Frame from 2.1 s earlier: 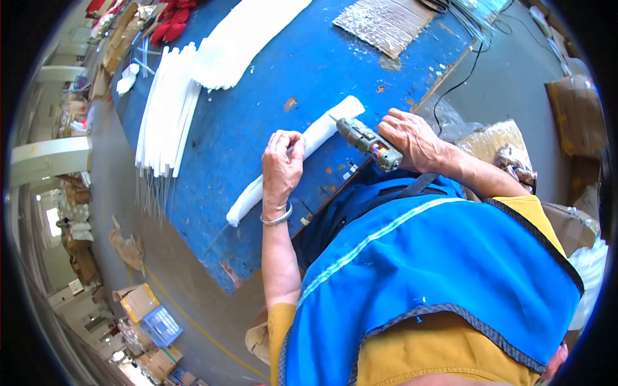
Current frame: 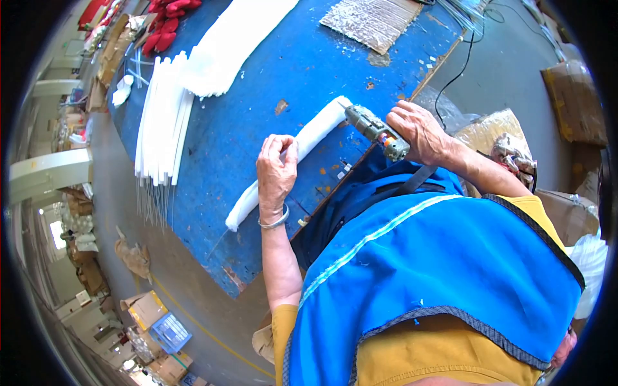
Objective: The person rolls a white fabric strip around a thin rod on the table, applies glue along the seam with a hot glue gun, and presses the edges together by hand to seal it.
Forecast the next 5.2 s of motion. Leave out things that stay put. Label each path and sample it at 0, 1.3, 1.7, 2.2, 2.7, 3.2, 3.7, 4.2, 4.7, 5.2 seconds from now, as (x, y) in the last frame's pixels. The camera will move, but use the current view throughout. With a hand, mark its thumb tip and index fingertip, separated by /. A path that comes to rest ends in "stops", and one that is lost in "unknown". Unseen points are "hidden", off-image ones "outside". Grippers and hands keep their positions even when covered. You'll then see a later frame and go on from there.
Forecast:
hot glue gun: (380, 132) (403, 27) stops
right hand: (388, 141)/(394, 130) (394, 49)/(398, 40) (353, 97)/(344, 88) (350, 99)/(344, 96) (358, 104)/(348, 99) (354, 101)/(345, 96) (356, 103)/(345, 98) (352, 126)/(325, 117) (333, 149)/(308, 134) (319, 172)/(293, 144)

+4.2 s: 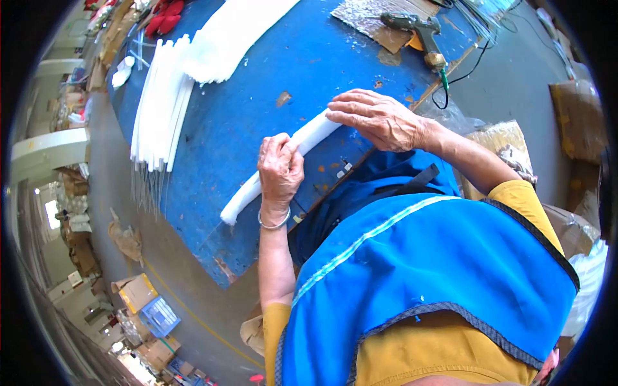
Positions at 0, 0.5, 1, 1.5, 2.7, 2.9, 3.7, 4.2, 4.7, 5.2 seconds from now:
white fabric strip wrapped around a rod: (288, 150) (285, 151) (285, 151) (286, 151) (287, 152) (282, 159) (268, 168) (284, 154) (286, 151) (287, 143)
left hand: (292, 149)/(298, 141) (292, 147)/(295, 142) (295, 149)/(295, 146) (292, 150)/(298, 142) (294, 149)/(297, 138) (292, 154)/(284, 136) (241, 202)/(201, 191) (251, 199)/(239, 196) (257, 203)/(246, 199) (256, 200)/(246, 197)
right hand: (356, 126)/(329, 115) (335, 148)/(311, 130) (319, 170)/(294, 140) (343, 150)/(334, 108) (339, 138)/(333, 97) (370, 86)/(365, 57) (359, 88)/(360, 77) (358, 88)/(362, 85) (355, 86)/(359, 81) (334, 77)/(346, 75)

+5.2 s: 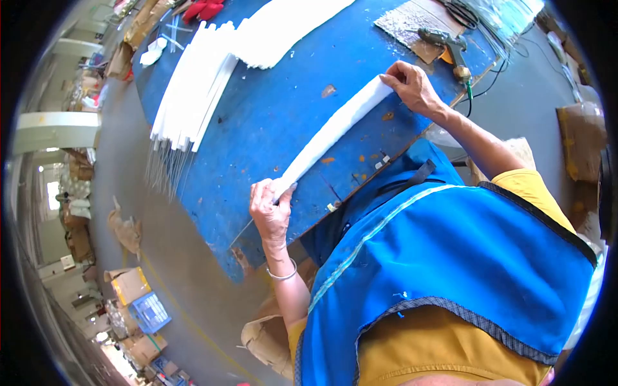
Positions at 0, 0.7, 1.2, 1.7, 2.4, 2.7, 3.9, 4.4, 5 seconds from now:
white fabric strip wrapped around a rod: (331, 130) (330, 114) (330, 112) (330, 113) (333, 112) (332, 115) (309, 136) stops
left hand: (291, 185)/(281, 180) (292, 182)/(289, 177) (292, 178)/(289, 176) (293, 178)/(290, 175) (292, 177)/(289, 177) (293, 179)/(278, 170) (268, 193)/(265, 191) (272, 198)/(270, 201) (269, 200)/(270, 201)
right hand: (380, 76)/(387, 76) (361, 47)/(370, 48) (357, 85)/(357, 79) (344, 96)/(347, 94) (374, 59)/(375, 66) (398, 138)/(379, 135) (352, 81)/(345, 64) (454, 53)/(465, 52) (438, 60)/(443, 50)

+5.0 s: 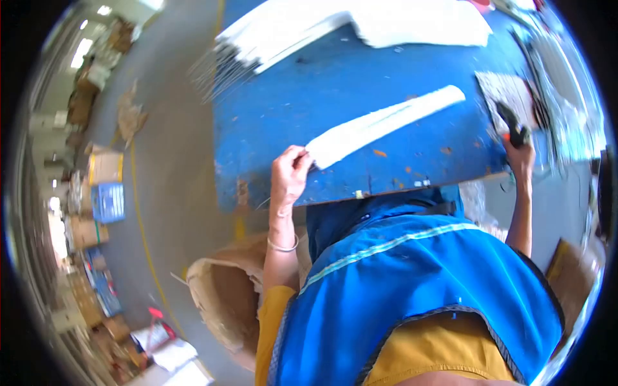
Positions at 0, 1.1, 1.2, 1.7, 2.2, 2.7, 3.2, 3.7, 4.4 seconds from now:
hot glue gun: (514, 126) (352, 166) (352, 166) (353, 165) (365, 157) (380, 150) (387, 148) (387, 148) (404, 140)
right hand: (505, 135)/(513, 131) (348, 183)/(358, 173) (349, 183)/(360, 174) (349, 181)/(360, 174) (359, 174)/(370, 169) (372, 167)/(383, 164) (379, 164)/(389, 159) (379, 162)/(388, 160) (394, 155)/(402, 154)

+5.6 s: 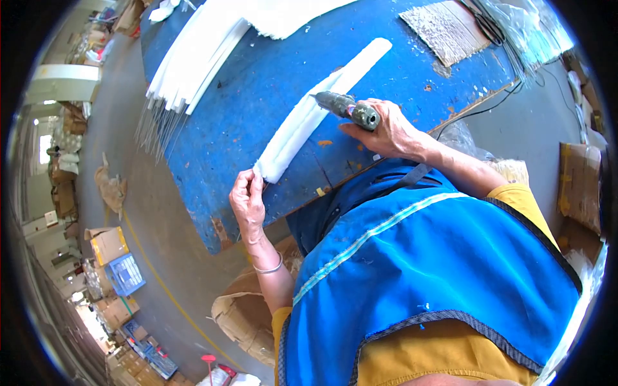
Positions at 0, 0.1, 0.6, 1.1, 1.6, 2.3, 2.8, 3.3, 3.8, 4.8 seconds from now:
hot glue gun: (350, 109) (353, 107) (360, 103) (367, 100) (374, 96) (384, 94) (389, 94) (349, 116) (347, 116) (333, 130)
right hand: (345, 128)/(355, 122) (346, 128)/(358, 122) (352, 121)/(363, 116) (360, 116)/(369, 113) (366, 113)/(370, 104) (375, 109)/(382, 106) (379, 111)/(388, 109) (342, 136)/(355, 129) (343, 136)/(354, 128) (328, 146)/(348, 141)

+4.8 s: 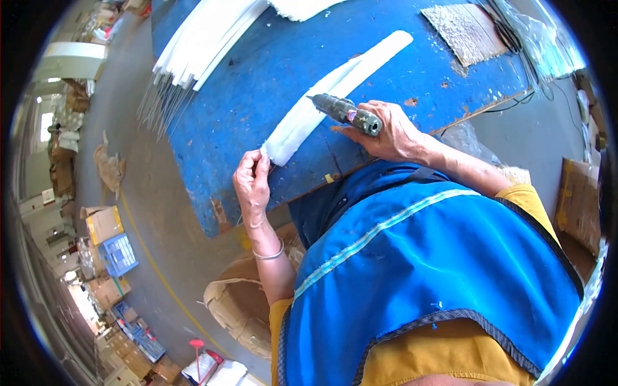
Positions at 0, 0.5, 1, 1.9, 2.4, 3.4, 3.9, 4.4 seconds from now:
hot glue gun: (349, 115) (344, 120) (336, 129) (323, 147) (323, 141) (327, 136) (443, 32) (464, 26)
left hand: (264, 155)/(266, 159) (264, 154)/(267, 158) (264, 155)/(266, 159) (265, 155)/(267, 157) (264, 155)/(266, 159) (264, 155)/(266, 159) (269, 157)/(262, 146) (268, 158)/(264, 153)
right hand: (342, 131)/(363, 128) (340, 137)/(358, 131) (334, 146)/(350, 138) (322, 162)/(341, 149) (323, 157)/(338, 147) (327, 153)/(342, 143) (434, 37)/(427, 50) (459, 16)/(474, 28)

